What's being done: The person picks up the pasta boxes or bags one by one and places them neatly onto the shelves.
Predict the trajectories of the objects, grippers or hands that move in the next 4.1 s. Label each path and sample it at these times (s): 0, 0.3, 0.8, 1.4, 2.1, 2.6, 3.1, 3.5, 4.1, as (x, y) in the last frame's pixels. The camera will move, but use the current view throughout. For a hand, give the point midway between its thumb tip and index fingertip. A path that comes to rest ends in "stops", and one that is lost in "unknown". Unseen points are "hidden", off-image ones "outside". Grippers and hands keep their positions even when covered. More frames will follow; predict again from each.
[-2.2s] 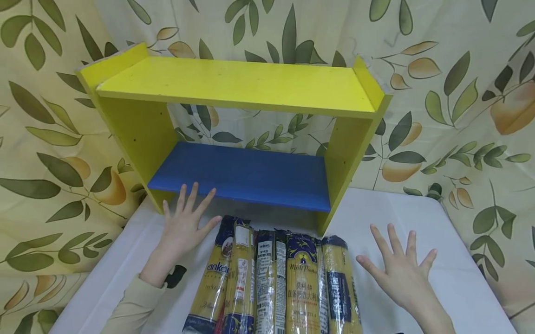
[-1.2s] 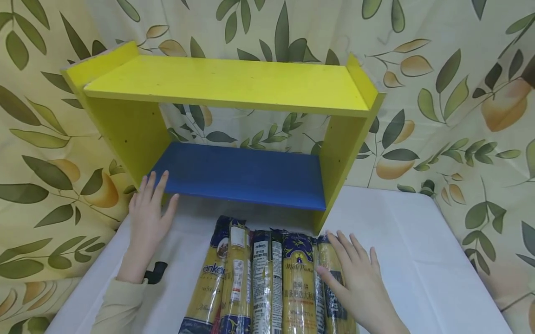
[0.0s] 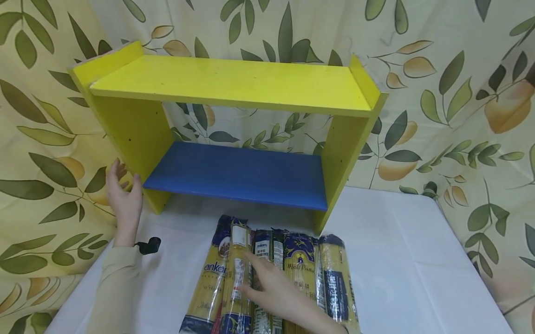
spaghetti bag with blue floral ends and white sticker: (237, 282) (237, 282) (235, 280) (235, 280) (234, 282) (237, 270) (229, 237) (205, 168) (152, 78)
right hand: (249, 266) (243, 267) (236, 261) (239, 261) (235, 267) (235, 250) (225, 202) (199, 138) (162, 48)

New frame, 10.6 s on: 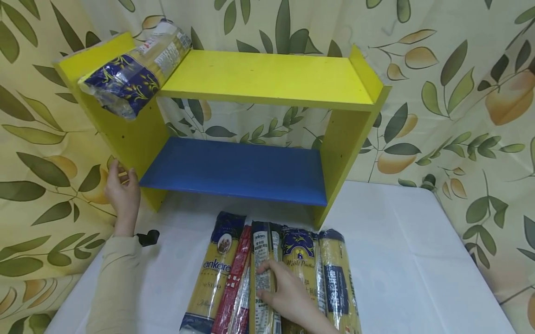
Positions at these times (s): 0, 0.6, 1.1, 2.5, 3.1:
Ankara spaghetti bag with white nutrition label: (266, 280) (267, 274) (266, 260) (227, 85) (205, 63)
right hand: (265, 283) (264, 274) (268, 257) (231, 64) (214, 34)

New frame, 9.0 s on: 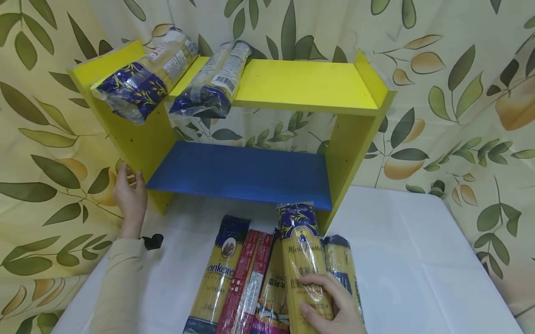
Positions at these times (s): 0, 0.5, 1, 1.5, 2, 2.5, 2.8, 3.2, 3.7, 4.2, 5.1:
Moli Pasta spaghetti bag: (308, 283) (318, 272) (323, 207) (305, 113) (282, 75) (277, 79) stops
right hand: (307, 289) (323, 284) (329, 206) (307, 88) (284, 57) (282, 61) (286, 64) (301, 78) (334, 141) (364, 233) (356, 294)

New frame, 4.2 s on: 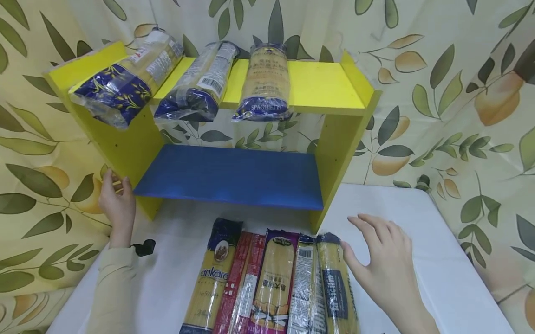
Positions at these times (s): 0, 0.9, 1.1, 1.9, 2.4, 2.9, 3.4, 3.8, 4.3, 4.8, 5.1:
Sicilia spaghetti bag: (337, 292) (337, 292) (335, 291) (340, 289) (340, 287) (336, 291) (347, 288) (359, 261) (362, 154) (343, 79) (340, 58)
right hand: (354, 231) (348, 291) (346, 292) (347, 293) (348, 293) (345, 295) (356, 283) (372, 245) (368, 150) (345, 76) (345, 45)

